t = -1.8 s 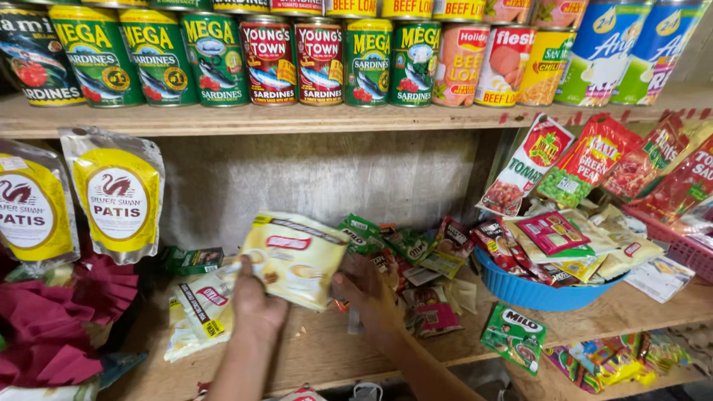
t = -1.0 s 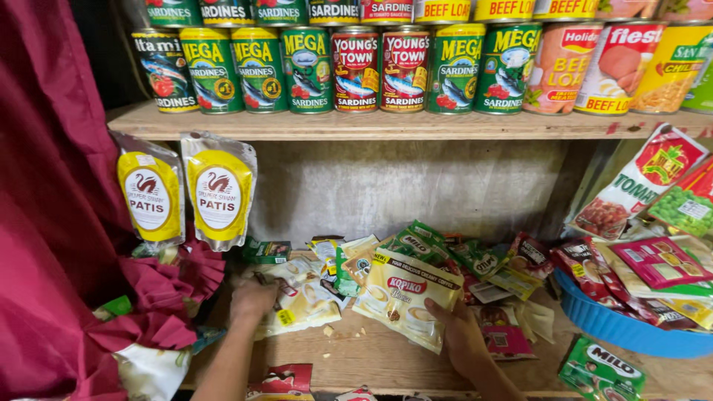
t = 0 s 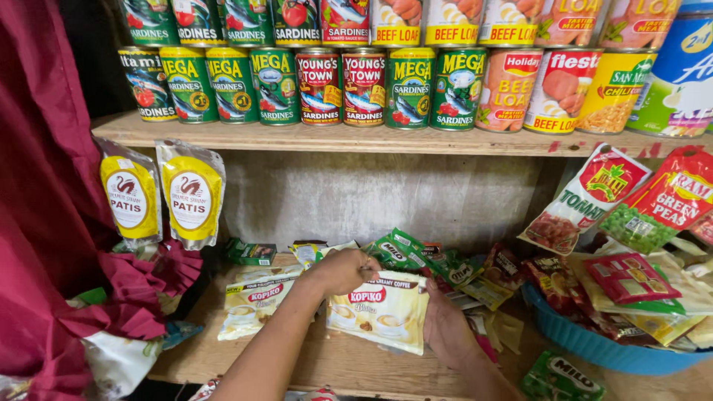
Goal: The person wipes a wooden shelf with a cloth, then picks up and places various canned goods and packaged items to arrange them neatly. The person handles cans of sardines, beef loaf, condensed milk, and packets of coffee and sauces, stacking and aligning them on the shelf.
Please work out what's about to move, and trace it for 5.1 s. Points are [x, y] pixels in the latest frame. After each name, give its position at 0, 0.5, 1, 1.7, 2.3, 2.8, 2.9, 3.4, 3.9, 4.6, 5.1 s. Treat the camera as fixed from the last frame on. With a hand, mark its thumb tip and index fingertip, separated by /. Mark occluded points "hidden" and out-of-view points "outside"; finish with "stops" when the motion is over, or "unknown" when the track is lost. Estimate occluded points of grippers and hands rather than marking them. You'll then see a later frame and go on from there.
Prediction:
stack of cream Kopiko coffee packets: [390, 312] [382, 306] [379, 307] [376, 307] [374, 313] [374, 310] [377, 310] [374, 308] [379, 307] [384, 308] [370, 309]
cream Kopiko coffee packet: [261, 299] [261, 299] [247, 298] [354, 320] [352, 325] [356, 322] [358, 323] [355, 322] [361, 322] hidden hidden
cream Kopiko coffee packet: hidden hidden hidden [237, 308] [237, 308] [237, 308] [237, 308] [250, 302] [233, 278] [313, 352] [325, 343]
left hand: [377, 279]/[379, 276] [263, 279]/[240, 269] [244, 268]/[236, 267] [332, 287]/[335, 286] [340, 307]/[339, 282] [291, 282]/[286, 283] [265, 284]/[248, 287] [267, 277]/[274, 272] [268, 255]/[266, 255] [355, 305]/[368, 286] [300, 279]/[298, 269]
right hand: [422, 293]/[402, 288] [397, 308]/[397, 296] [396, 311]/[399, 293] [424, 296]/[407, 285] [389, 325]/[400, 301] [388, 324]/[392, 311] [389, 325]/[393, 311] [387, 323]/[391, 309] [392, 322]/[396, 307] [416, 312]/[406, 298] [395, 334]/[419, 293]

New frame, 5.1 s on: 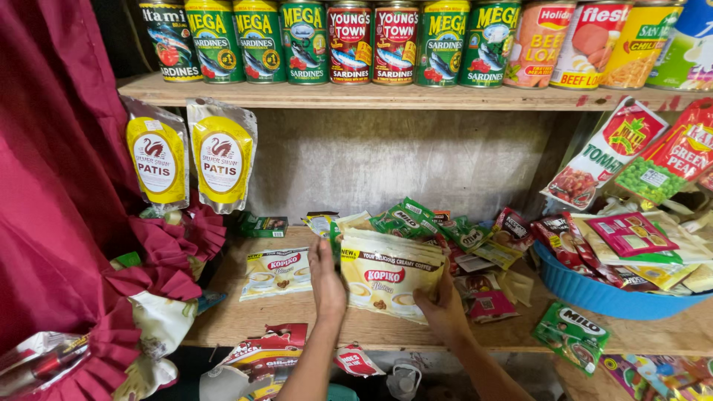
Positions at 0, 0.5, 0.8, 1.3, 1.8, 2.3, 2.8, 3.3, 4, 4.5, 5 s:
cream Kopiko coffee packet: [390, 282] [389, 282] [393, 279] [398, 279] [397, 278] [407, 269] hidden hidden hidden hidden hidden
cream Kopiko coffee packet: [277, 273] [277, 273] [277, 273] [298, 264] [334, 220] [373, 267] [400, 276] [392, 275] [394, 278] [397, 279] [417, 281]
left hand: [327, 241]/[319, 235] [325, 254]/[342, 252] [271, 262]/[235, 261] [272, 257]/[253, 258] [289, 247]/[290, 236] [319, 268]/[323, 252] [363, 280]/[350, 266] [364, 280]/[349, 251] [371, 280]/[352, 257] [338, 228]/[330, 222] [358, 225]/[351, 220]
right hand: [417, 294]/[437, 255] [415, 293]/[433, 256] [415, 293]/[435, 255] [419, 294]/[441, 256] [419, 293]/[437, 254] [419, 290]/[438, 255] [438, 277]/[430, 255] [422, 295]/[430, 261] [423, 295]/[434, 265] [419, 290]/[429, 267] [427, 290]/[439, 263]

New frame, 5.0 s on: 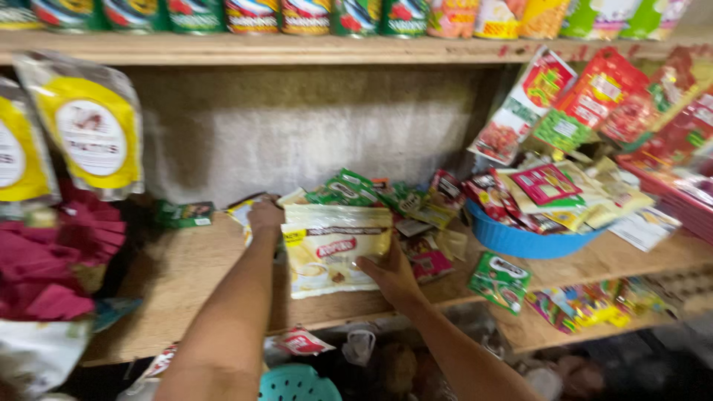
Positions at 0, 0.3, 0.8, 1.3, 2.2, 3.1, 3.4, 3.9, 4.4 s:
stained cream Kopiko coffee packet: [293, 199] [293, 199] [293, 199] [285, 199] [225, 165] [273, 226] [268, 225] [259, 205] [245, 228]
golden-brown twin coffee sachet: hidden hidden hidden hidden [263, 204] [258, 274] stops
left hand: [284, 203]/[277, 198] [270, 202]/[269, 204] [282, 205]/[271, 207] [277, 208]/[276, 212] [223, 157]/[224, 157] [256, 220]/[241, 224] [253, 225]/[236, 222] [237, 197]/[230, 196] [204, 192]/[205, 204]

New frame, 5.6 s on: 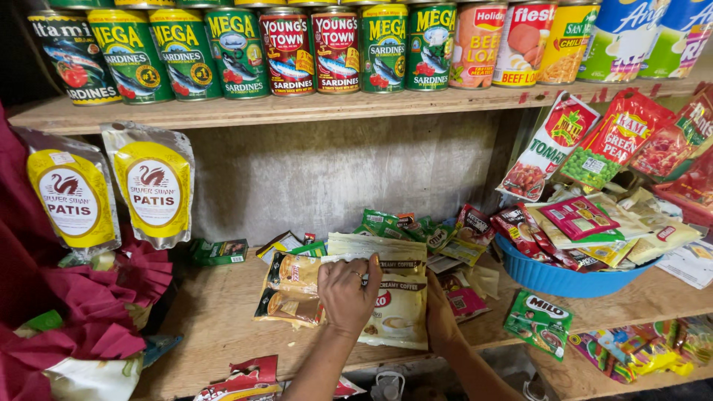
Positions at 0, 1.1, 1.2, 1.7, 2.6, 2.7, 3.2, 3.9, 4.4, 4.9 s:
stack of cream Kopiko coffee packets: [381, 273] [380, 284] [376, 284] [379, 284] [443, 220] [432, 248] [438, 256] stops
cream Kopiko coffee packet: [396, 268] [381, 293] [376, 293] [379, 293] hidden hidden hidden hidden hidden hidden
stained cream Kopiko coffee packet: [384, 310] [312, 272] [285, 325] [285, 331] [288, 336] [299, 334] [302, 336] [283, 336] [304, 334] [312, 330]
grey wiping cloth: hidden hidden hidden hidden [388, 294] [388, 294] [378, 287] [305, 302] [333, 271] [350, 289]
left hand: [376, 258]/[369, 273] [282, 269]/[296, 261] [290, 265]/[313, 259] [292, 277]/[321, 274] [301, 283]/[323, 285] [313, 285]/[334, 284] [310, 283]/[333, 292] [300, 292]/[321, 287] [297, 285]/[316, 275] [312, 280]/[327, 268]
right hand: [416, 287]/[411, 266] [398, 287]/[408, 268] [395, 288]/[408, 270] [397, 290]/[410, 274] [458, 256]/[448, 240] [453, 285]/[439, 260] [396, 304]/[387, 261] [290, 329]/[285, 296] [341, 273]/[332, 258] [340, 302]/[357, 278]

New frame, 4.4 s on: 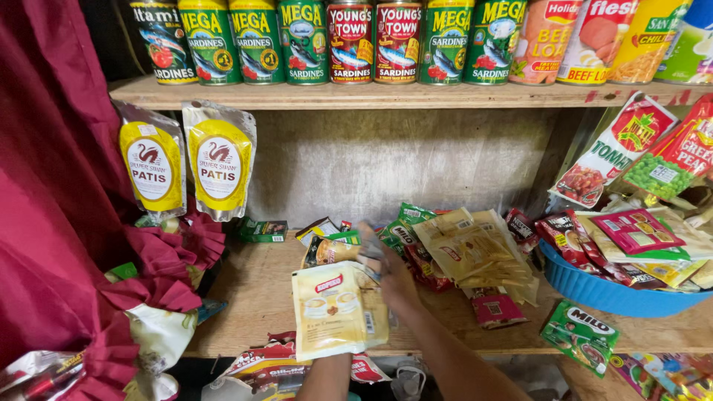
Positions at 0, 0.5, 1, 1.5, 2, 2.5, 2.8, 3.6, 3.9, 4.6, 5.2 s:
stained cream Kopiko coffee packet: [339, 310] [346, 307] [391, 298] [357, 272] [367, 275] [363, 285] [362, 281] [362, 282] [368, 297] stops
grey wiping cloth: [371, 254] [388, 272] [405, 268] [371, 294] [425, 280] [391, 265] [417, 263] [397, 304] [401, 287] [392, 298] [399, 295]
left hand: [336, 262]/[354, 256] [351, 259]/[365, 250] [361, 283]/[387, 276] [361, 283]/[379, 274] [351, 275]/[371, 267] [370, 293]/[375, 284] [360, 287]/[372, 276] [358, 306]/[348, 270] [360, 300]/[348, 272] stops
right hand: [378, 257]/[370, 241] [376, 283]/[394, 263] [412, 270]/[423, 255] [369, 299]/[371, 268] [440, 256]/[430, 253] [389, 262]/[389, 242] [423, 255]/[425, 241] [393, 313]/[380, 303] [414, 294]/[399, 282] [386, 315]/[386, 311] [402, 305]/[399, 301]

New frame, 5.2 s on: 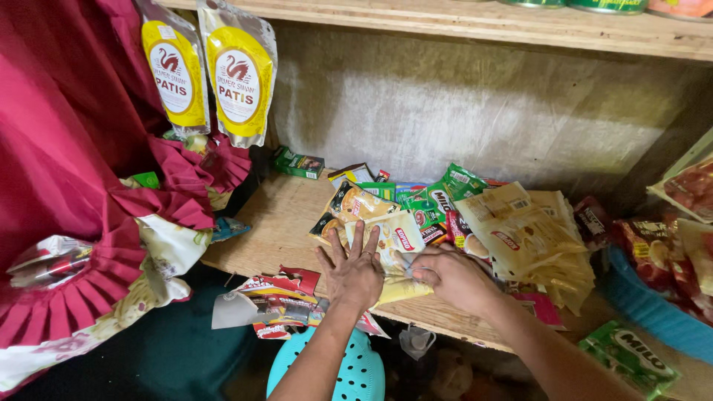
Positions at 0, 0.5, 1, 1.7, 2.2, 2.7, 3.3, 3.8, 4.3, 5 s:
grey wiping cloth: [417, 264] [421, 263] [452, 276] [418, 274] [423, 269] [437, 280] [404, 248] [418, 223] [412, 221] [418, 230]
left hand: [376, 257]/[374, 227] [376, 258]/[375, 228] [376, 259]/[374, 229] [378, 259]/[375, 227] [377, 258]/[374, 227] [377, 259]/[375, 228] [373, 255]/[356, 228] stops
right hand: [418, 275]/[417, 270] [428, 276]/[423, 271] [448, 292]/[441, 283] [405, 284]/[402, 280] [407, 278]/[409, 273] [401, 292]/[398, 279] [394, 255]/[376, 231] [415, 235]/[395, 217] [407, 239]/[385, 220] [403, 242]/[390, 228]

